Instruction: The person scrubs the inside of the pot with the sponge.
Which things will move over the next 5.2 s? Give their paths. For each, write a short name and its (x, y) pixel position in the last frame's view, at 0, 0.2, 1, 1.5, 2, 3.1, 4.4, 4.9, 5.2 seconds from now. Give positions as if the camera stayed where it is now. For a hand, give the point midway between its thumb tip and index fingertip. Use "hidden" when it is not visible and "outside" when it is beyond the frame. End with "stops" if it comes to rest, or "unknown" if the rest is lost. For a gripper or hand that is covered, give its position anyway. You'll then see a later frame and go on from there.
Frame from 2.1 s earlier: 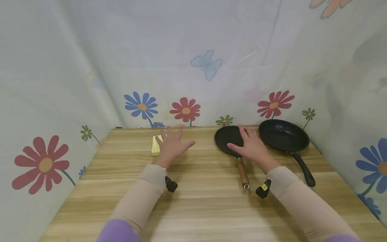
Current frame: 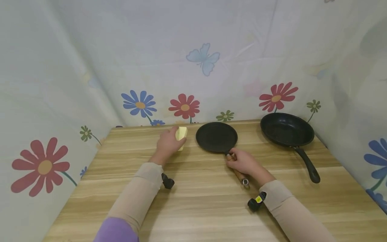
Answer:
yellow sponge: (181, 136) (187, 136) (212, 136) (223, 141) (223, 141) (216, 153) (194, 153) (190, 150) (188, 147)
flat black pan with wooden handle: (216, 138) (213, 139) (206, 144) stops
left hand: (179, 132) (185, 132) (210, 133) (218, 138) (219, 140) (211, 152) (188, 153) (184, 150) (183, 148)
right hand: (223, 158) (221, 161) (215, 163) (215, 162) (215, 163) stops

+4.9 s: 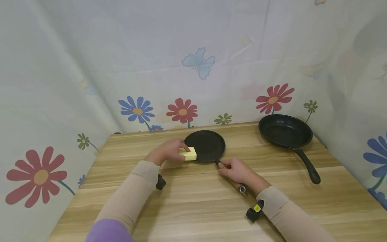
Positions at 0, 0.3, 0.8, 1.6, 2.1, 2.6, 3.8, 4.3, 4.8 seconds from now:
yellow sponge: (188, 154) (186, 152) (187, 147) (189, 142) (193, 139) (197, 137) (216, 145) (215, 151) (210, 155)
left hand: (183, 154) (181, 152) (182, 147) (185, 142) (189, 138) (193, 137) (211, 145) (209, 150) (205, 154)

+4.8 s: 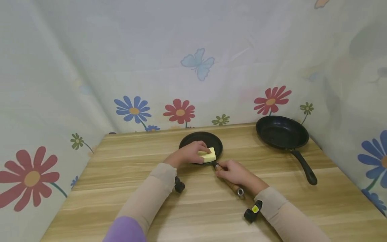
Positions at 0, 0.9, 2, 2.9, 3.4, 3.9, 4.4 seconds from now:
yellow sponge: (208, 156) (212, 152) (214, 146) (212, 151) (213, 152) (213, 148) (212, 145)
left hand: (203, 155) (210, 154) (212, 146) (209, 151) (209, 151) (211, 148) (209, 144)

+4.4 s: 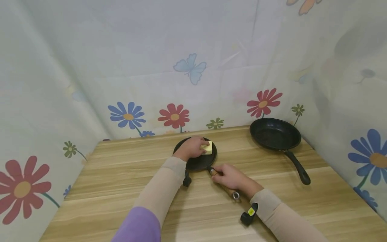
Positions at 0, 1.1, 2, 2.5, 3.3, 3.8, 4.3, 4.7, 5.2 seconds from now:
yellow sponge: (207, 148) (199, 144) (193, 146) (188, 152) (197, 154) (196, 151) (196, 147) (198, 146) (201, 145)
left hand: (204, 147) (195, 144) (188, 147) (184, 151) (194, 154) (193, 151) (194, 148) (195, 146) (199, 145)

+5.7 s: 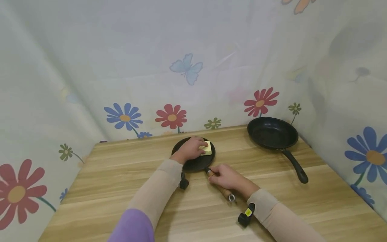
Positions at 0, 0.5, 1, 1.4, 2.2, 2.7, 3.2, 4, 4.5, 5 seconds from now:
yellow sponge: (206, 149) (207, 153) (204, 158) (200, 160) (202, 153) (207, 152) (207, 154) (201, 158) (194, 158) (190, 157)
left hand: (203, 148) (204, 153) (201, 159) (197, 161) (201, 152) (203, 150) (203, 153) (198, 159) (191, 159) (188, 159)

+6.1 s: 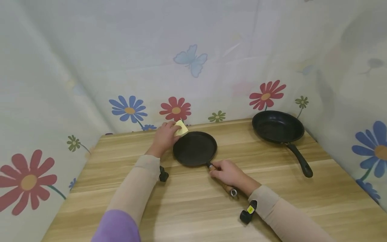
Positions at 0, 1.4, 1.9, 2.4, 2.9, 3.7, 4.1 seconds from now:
yellow sponge: (180, 129) (208, 148) (210, 141) (205, 139) (202, 151) (198, 139) (197, 136)
left hand: (178, 131) (207, 148) (206, 141) (202, 139) (198, 151) (195, 140) (195, 136)

